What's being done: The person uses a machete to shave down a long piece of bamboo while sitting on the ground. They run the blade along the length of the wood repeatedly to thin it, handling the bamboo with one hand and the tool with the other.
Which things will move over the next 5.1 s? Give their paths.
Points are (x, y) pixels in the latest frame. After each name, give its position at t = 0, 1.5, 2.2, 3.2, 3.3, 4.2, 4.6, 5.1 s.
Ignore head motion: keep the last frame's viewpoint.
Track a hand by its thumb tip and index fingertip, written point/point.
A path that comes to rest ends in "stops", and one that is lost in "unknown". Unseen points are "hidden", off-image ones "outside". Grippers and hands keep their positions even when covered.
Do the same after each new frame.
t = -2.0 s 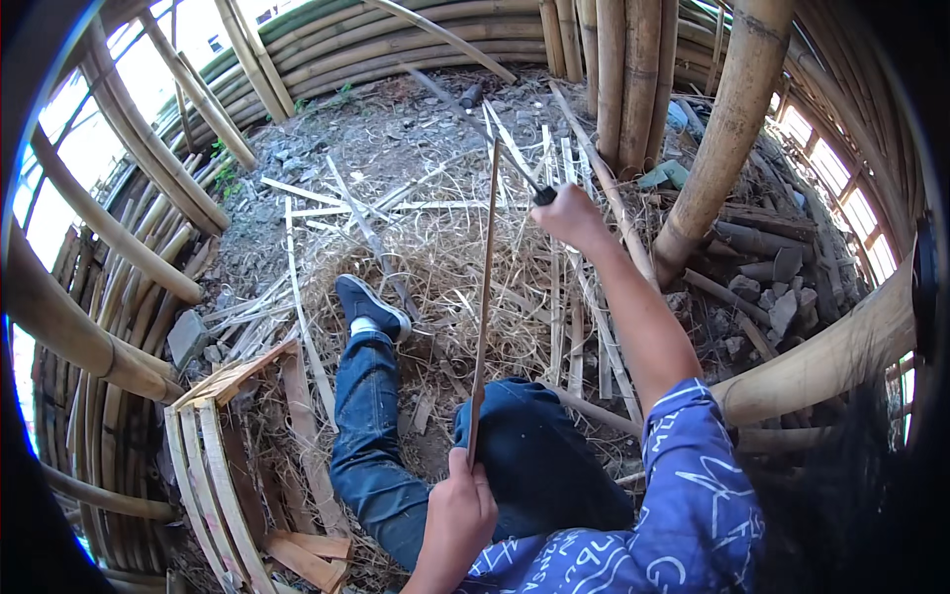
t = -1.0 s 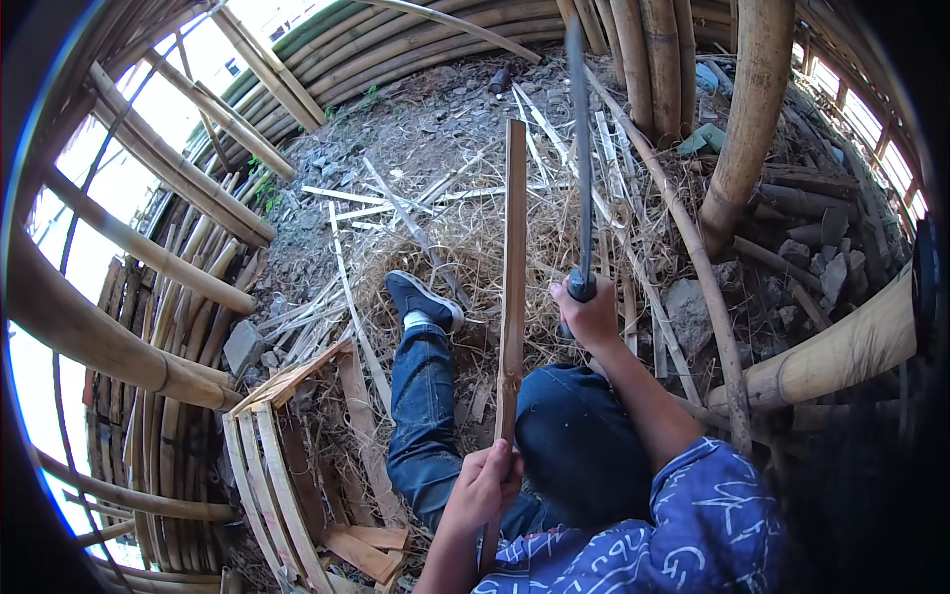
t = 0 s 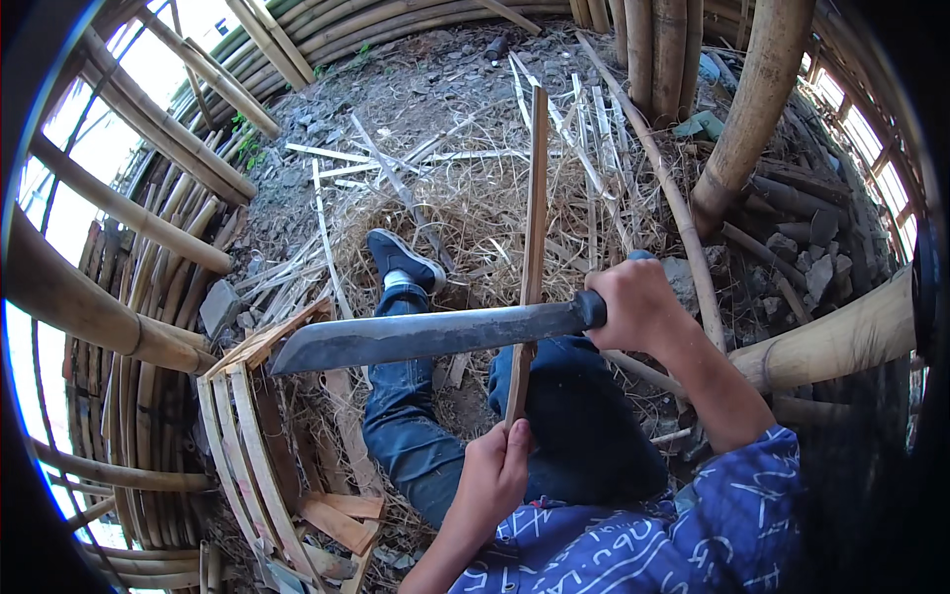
machete with black handle: (460, 330) (483, 278) (480, 256) (505, 161) (497, 161) (517, 102) (541, 83) (604, 170)
left hand: (520, 417)/(526, 444) (519, 420)/(528, 443) (520, 424)/(524, 441) (533, 430)/(531, 445) (531, 428)/(528, 442) (534, 436)/(535, 445) (530, 438)/(530, 446) (514, 430)/(511, 440)
right hand: (590, 314)/(597, 300) (612, 272)/(615, 258) (612, 270)/(612, 259) (622, 197)/(626, 194) (617, 203)/(618, 202) (619, 149)/(624, 146) (634, 144)/(638, 142) (614, 277)/(622, 288)

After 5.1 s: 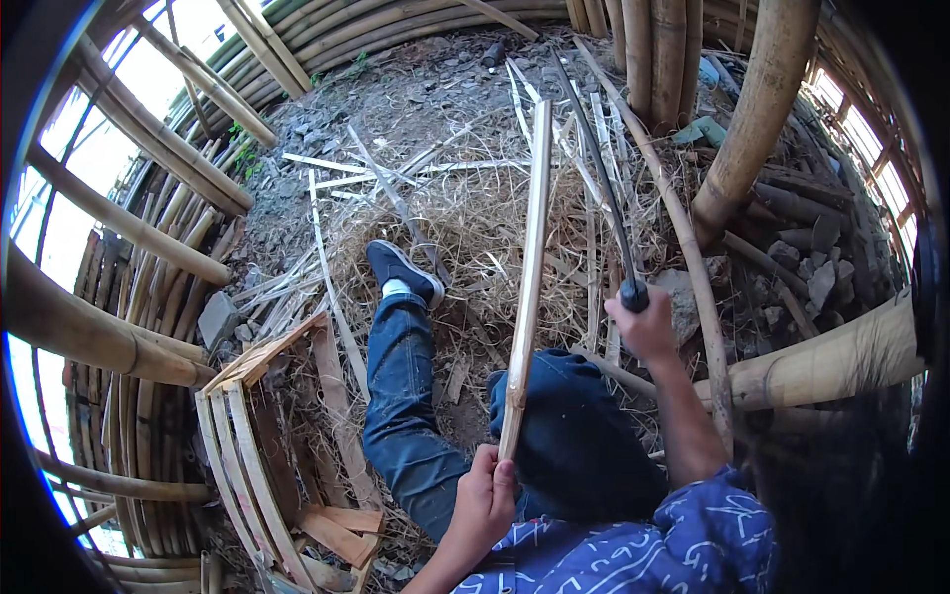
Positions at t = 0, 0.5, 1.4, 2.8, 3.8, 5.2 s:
machete with black handle: (603, 186) (482, 326) (509, 251) (495, 221) (489, 237) (571, 140)
long brown bamboo slat: (522, 334) (530, 346) (534, 349) (535, 353) (540, 359) (525, 363)
left hand: (508, 454)/(507, 462) (531, 455)/(507, 458) (530, 455)/(508, 456) (535, 461)/(510, 462) (536, 469)/(511, 469) (510, 451)/(506, 446)
right hand: (612, 296)/(620, 307) (607, 348)/(618, 332) (636, 265)/(642, 257) (624, 231)/(623, 220) (617, 206)/(615, 199) (573, 254)/(580, 261)

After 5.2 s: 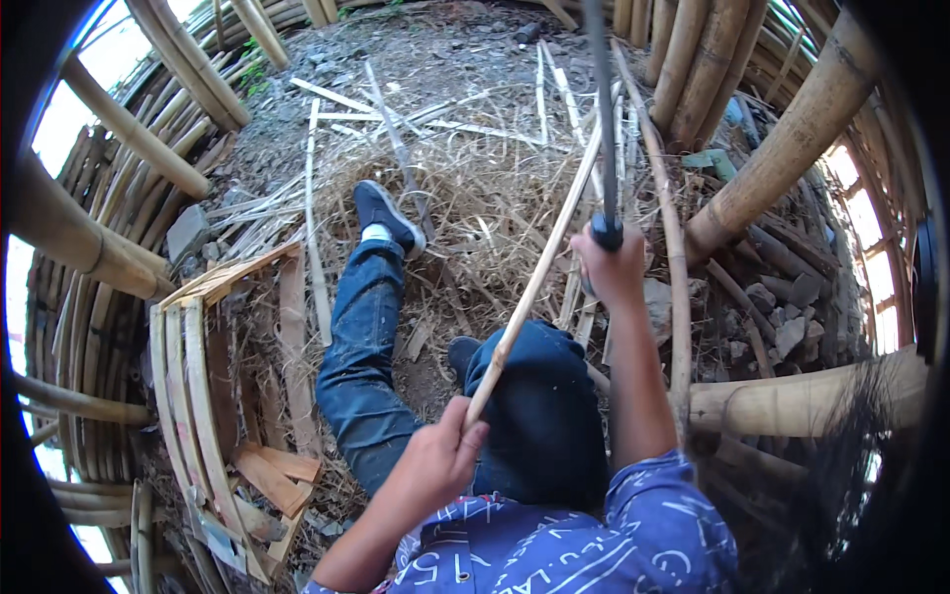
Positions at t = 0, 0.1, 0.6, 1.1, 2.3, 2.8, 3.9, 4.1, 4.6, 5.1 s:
machete with black handle: (606, 126) (623, 137) (605, 137) (645, 151) (640, 96) (320, 235) (322, 179) (338, 192) (464, 141) (369, 202)
long brown bamboo slat: (512, 330) (487, 332) (357, 246) (270, 208) (281, 298) (316, 275) (315, 281) (326, 274) (319, 286) (334, 288)
left hand: (480, 417)/(475, 412) (447, 398)/(463, 404) (330, 299)/(359, 335) (264, 281)/(290, 302) (280, 296)/(292, 308) (321, 279)/(322, 284) (331, 278)/(327, 278) (328, 271)/(324, 284) (320, 292)/(327, 294) (336, 288)/(340, 291)
right hand: (579, 234)/(584, 243) (563, 257)/(567, 266) (574, 259)/(581, 266) (606, 251)/(611, 258) (606, 225)/(613, 234) (438, 236)/(439, 221) (444, 244)/(461, 232) (448, 241)/(459, 227) (500, 196)/(512, 191) (480, 222)/(489, 210)

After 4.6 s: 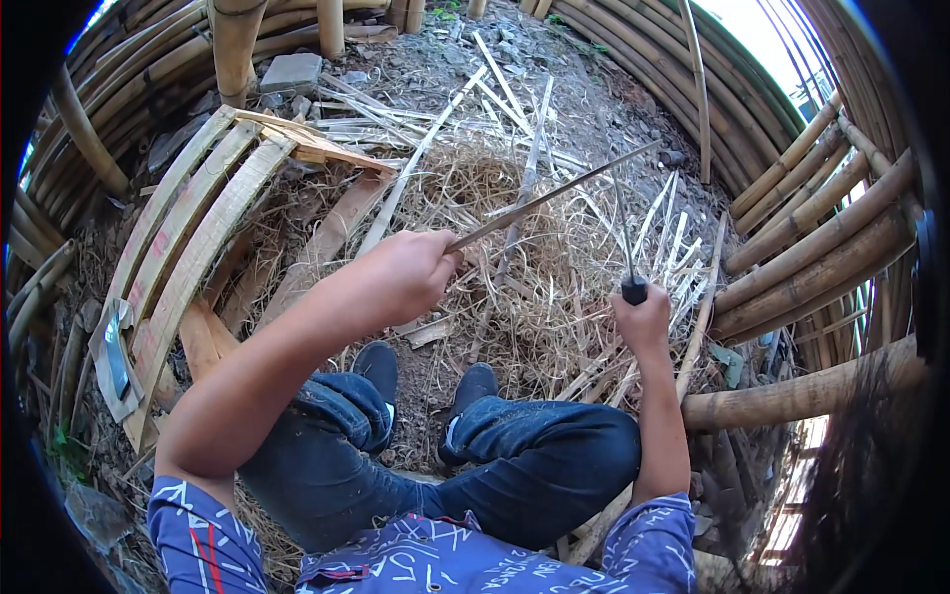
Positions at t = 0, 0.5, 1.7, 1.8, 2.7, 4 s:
machete with black handle: (623, 230) (523, 209) (525, 203) (523, 203) (538, 191) (608, 192)
long brown bamboo slat: (453, 248) (474, 265) (468, 261) (470, 259) (465, 247) (474, 241)
left hand: (455, 255)/(449, 259) (481, 267)/(472, 269) (473, 261)/(468, 264) (472, 260)/(467, 264) (472, 248)/(458, 248) (457, 255)/(439, 246)
right hand: (617, 291)/(624, 293) (594, 300)/(606, 297) (598, 294)/(606, 292) (597, 294)/(605, 293) (603, 294)/(606, 295) (617, 295)/(622, 299)

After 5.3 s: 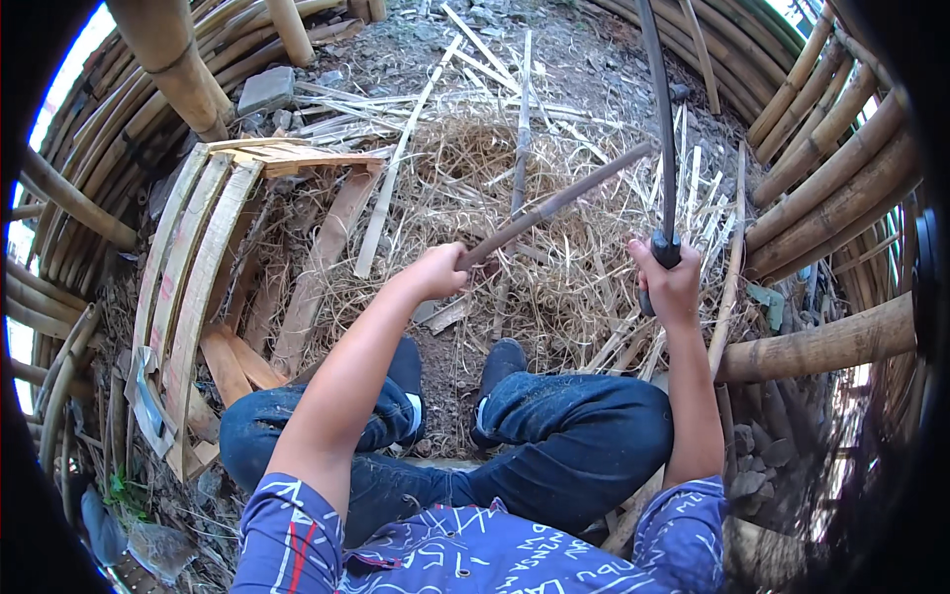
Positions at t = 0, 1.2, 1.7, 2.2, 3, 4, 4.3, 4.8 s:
machete with black handle: (665, 134) (649, 143) (662, 174) (655, 192) (646, 178) (498, 259) (513, 257) (488, 264)
long brown bamboo slat: (460, 264) (436, 251) (462, 246) (462, 246) (427, 269) (454, 293) (453, 287) (463, 276)
left hand: (465, 276)/(462, 260) (441, 252)/(428, 216) (555, 526)/(560, 483) (202, 511)/(210, 502) (348, 341)/(338, 318) (411, 337)/(390, 348) (398, 355)/(380, 367) (417, 366)/(412, 378)
right hand: (630, 237)/(643, 264) (629, 239)/(640, 264) (637, 238)/(644, 258) (634, 242)/(640, 264) (636, 250)/(646, 275) (575, 312)/(581, 309) (580, 314)/(586, 311) (573, 310)/(579, 302)

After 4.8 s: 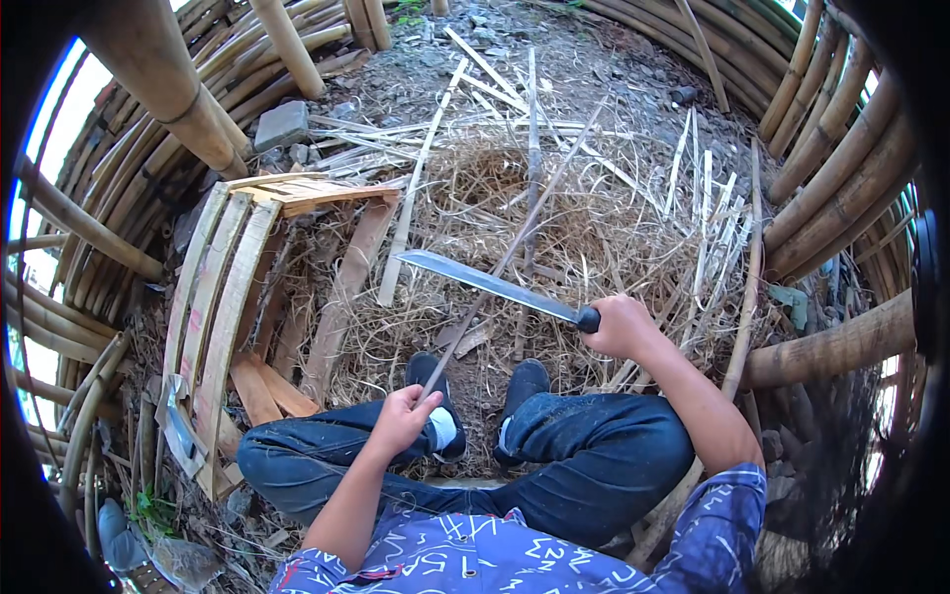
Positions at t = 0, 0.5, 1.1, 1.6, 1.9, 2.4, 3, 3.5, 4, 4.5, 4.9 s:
machete with black handle: (505, 290) (536, 248) (511, 275) (586, 218) (561, 235) (557, 234) (556, 230) (593, 203) (663, 171) (645, 189) (643, 202)
long brown bamboo slat: (482, 301) (410, 272) (504, 299) (431, 244) (425, 226) (421, 213) (443, 181) (487, 135) (482, 113) (447, 202) (458, 189)
flat bamboo strip, grey on one side: (533, 193) (533, 193) (533, 193) (533, 193) (533, 193) (533, 193) (533, 193) (582, 158) (600, 210) stops
long pale bamboo strip: (416, 175) (416, 175) (416, 175) (416, 175) (416, 175) (416, 175) (445, 118) (464, 116) (449, 159) stops
thin pale bamboo strip: (520, 101) (520, 101) (520, 101) (520, 101) (520, 101) (520, 101) (564, 82) (629, 34) (620, 114) stops
left hand: (440, 390)/(435, 402) (415, 348)/(412, 362) (445, 402)/(438, 414) (414, 300)/(415, 318) (397, 275)/(385, 286) (396, 257)/(385, 266) (405, 274)/(397, 283) (424, 267)/(415, 276) (397, 254)/(384, 272) (409, 231)/(388, 247) (458, 194)/(437, 206)
right hand: (590, 330)/(596, 322) (601, 318)/(602, 310) (594, 314)/(597, 306) (626, 295)/(632, 294) (619, 303)/(626, 300) (613, 304)/(620, 299) (614, 304)/(621, 303) (632, 289)/(636, 291) (661, 273)/(668, 283) (652, 276)/(659, 287) (647, 283)/(653, 293)

